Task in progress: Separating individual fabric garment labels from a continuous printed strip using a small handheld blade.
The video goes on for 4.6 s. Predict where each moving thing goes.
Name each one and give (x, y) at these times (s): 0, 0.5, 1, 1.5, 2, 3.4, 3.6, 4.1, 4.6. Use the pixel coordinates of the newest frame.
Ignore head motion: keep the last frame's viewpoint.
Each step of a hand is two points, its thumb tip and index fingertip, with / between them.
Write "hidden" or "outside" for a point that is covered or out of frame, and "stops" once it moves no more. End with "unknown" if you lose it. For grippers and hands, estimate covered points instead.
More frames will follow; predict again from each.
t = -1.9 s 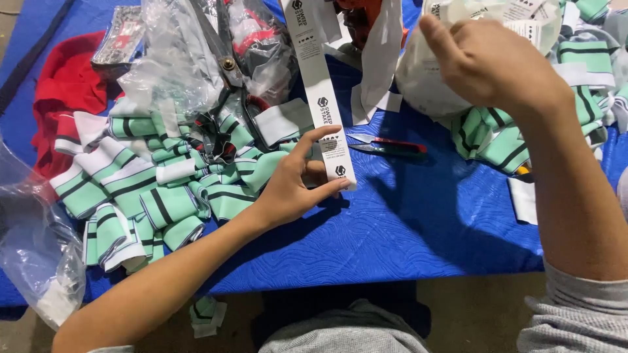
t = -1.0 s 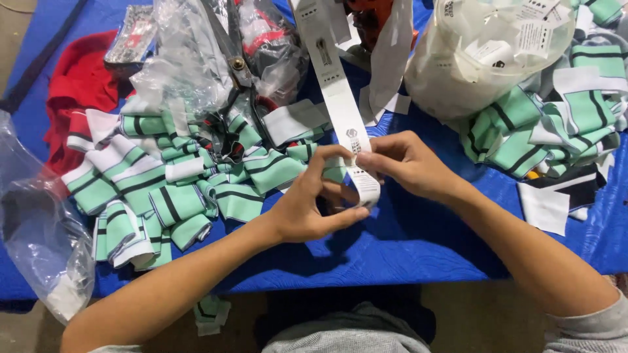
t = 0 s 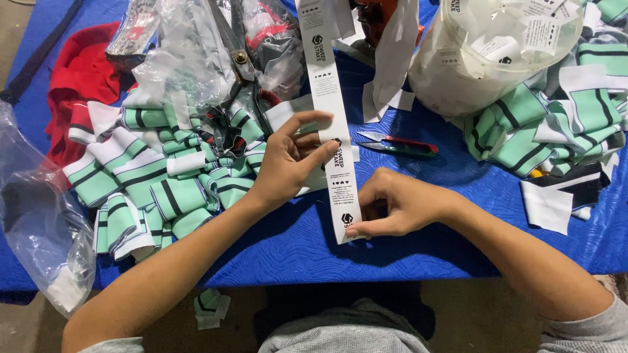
long white printed label strip: (330, 113) (345, 129) (365, 119) (378, 115) (331, 124) (334, 120) (336, 121) (350, 126) (355, 125)
small red-handled thread snips: (399, 145) (399, 145) (399, 145) (399, 145) (399, 145) (387, 137) (383, 143) (379, 161) (372, 161)
left hand: (335, 144)/(332, 114) (358, 203)/(342, 115) (359, 205)/(351, 118) (350, 188)/(346, 115) (339, 154)/(336, 109) (343, 158)/(349, 140) (342, 156)/(350, 136) (348, 174)/(350, 127) (350, 173)/(352, 122)
right hand: (343, 237)/(358, 237) (357, 151)/(365, 174) (379, 126)/(371, 148) (391, 112)/(385, 140) (345, 196)/(358, 216) (390, 124)/(370, 126) (391, 133)/(367, 133) (384, 162)/(370, 171) (380, 166)/(359, 164)

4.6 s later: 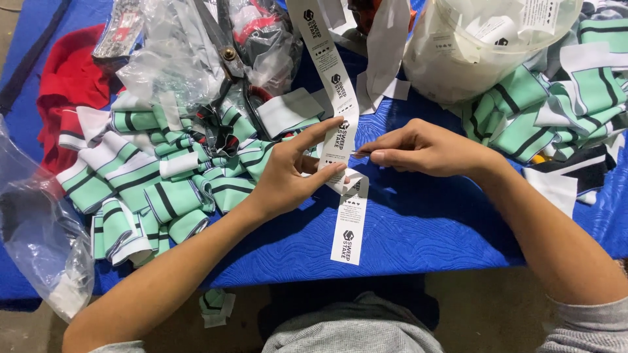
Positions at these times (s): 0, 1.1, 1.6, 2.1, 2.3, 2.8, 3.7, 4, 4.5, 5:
small red-handled thread snips: (365, 154) (360, 155) (358, 157) (358, 158) (358, 157) (357, 160) (355, 161) stops
left hand: (343, 167)/(343, 114) (333, 171)/(345, 131) (334, 172)/(352, 133) (336, 172)/(352, 132) (337, 173)/(354, 133) (337, 173)/(354, 134) (340, 174)/(356, 137) stops
right hand: (373, 158)/(353, 157) (366, 158)/(351, 151) (366, 162)/(349, 151) (366, 162)/(349, 151) (365, 161)/(348, 151) (364, 163)/(347, 155) (359, 163)/(343, 159) (357, 165)/(343, 163) (356, 164)/(363, 181) (355, 165)/(378, 182)

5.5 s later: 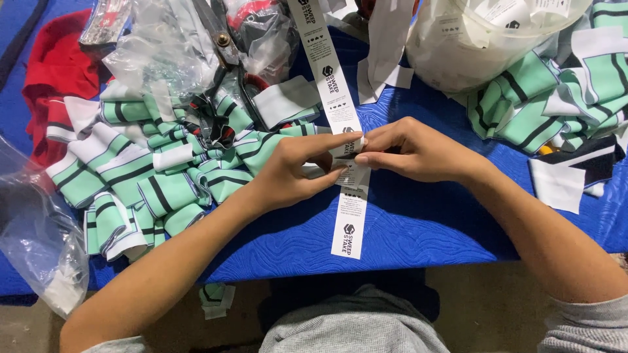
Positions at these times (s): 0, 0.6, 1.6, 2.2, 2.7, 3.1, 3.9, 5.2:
long white printed label strip: (343, 118) (343, 117) (321, 78) (316, 61) (325, 76) (319, 74) (324, 71) (322, 70)
small red-handled thread snips: (352, 157) (352, 158) (377, 137) (369, 117) (382, 118) (396, 119) stops
short white printed label piece: hidden hidden (350, 201) (352, 188) (358, 158) (345, 155) (358, 135) (338, 141)
left hand: (343, 169)/(361, 129) (342, 169)/(359, 129) (337, 154)/(342, 108) (334, 139)/(323, 88) (353, 163)/(356, 131) (342, 147)/(345, 139) (345, 156)/(349, 146) (326, 137)/(334, 120)
right hand: (352, 157)/(377, 177) (352, 158)/(377, 177) (360, 147)/(351, 145) (354, 154)/(358, 149) (365, 124)/(362, 119) (357, 140)/(373, 90) (370, 108)/(365, 112) (354, 151)/(347, 134)

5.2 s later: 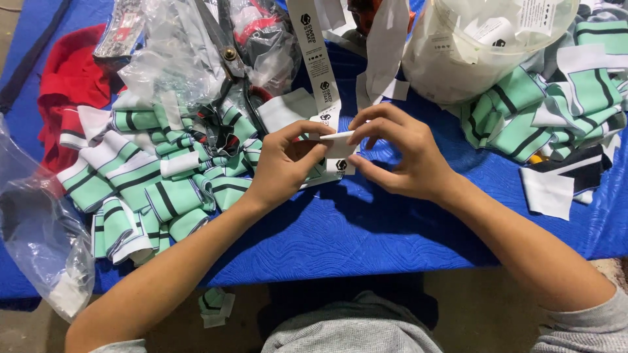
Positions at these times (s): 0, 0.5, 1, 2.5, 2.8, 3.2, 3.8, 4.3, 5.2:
long white printed label strip: (324, 83) (323, 81) (324, 81) (323, 131) (330, 127) (328, 117) (327, 97) (325, 97) (343, 108)
small red-handled thread snips: (393, 129) (393, 129) (393, 129) (393, 129) (393, 129) (393, 129) (386, 124) (389, 121) (371, 158)
short white printed label piece: (339, 150) (470, 23) hidden (496, 30) stops
left hand: (327, 146)/(334, 130) (339, 149)/(345, 145) (343, 155)/(351, 148) (322, 134)/(323, 112) (330, 145)/(330, 117) (330, 146)/(327, 105) (345, 168)/(351, 129) (336, 152)/(344, 127) (351, 176)/(359, 135)
right hand: (353, 159)/(346, 143) (482, 30)/(479, 13) (477, 0)/(480, 12) (345, 249)/(357, 257) (349, 179)/(364, 203) (341, 169)/(347, 182) (387, 135)/(386, 114) (400, 121)/(397, 130) (381, 161)/(355, 164)

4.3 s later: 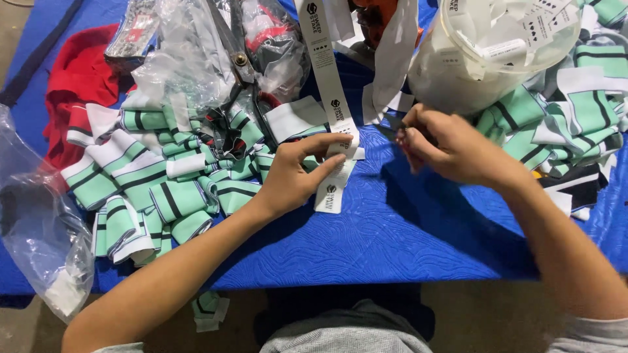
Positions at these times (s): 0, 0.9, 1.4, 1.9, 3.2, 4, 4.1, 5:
long white printed label strip: (336, 106) (353, 117) (354, 118) (356, 120) stops
small red-handled thread snips: (397, 132) (378, 167) (377, 172) (376, 174) stops
left hand: (344, 159)/(353, 136) (358, 184)/(368, 144) (359, 185)/(371, 146) stops
right hand: (407, 132)/(403, 141) (387, 170)/(361, 172) (375, 176)/(395, 201) (374, 177)/(399, 201) (375, 177)/(399, 201) (375, 178)/(402, 200) (374, 177)/(403, 200) (376, 179)/(393, 202)

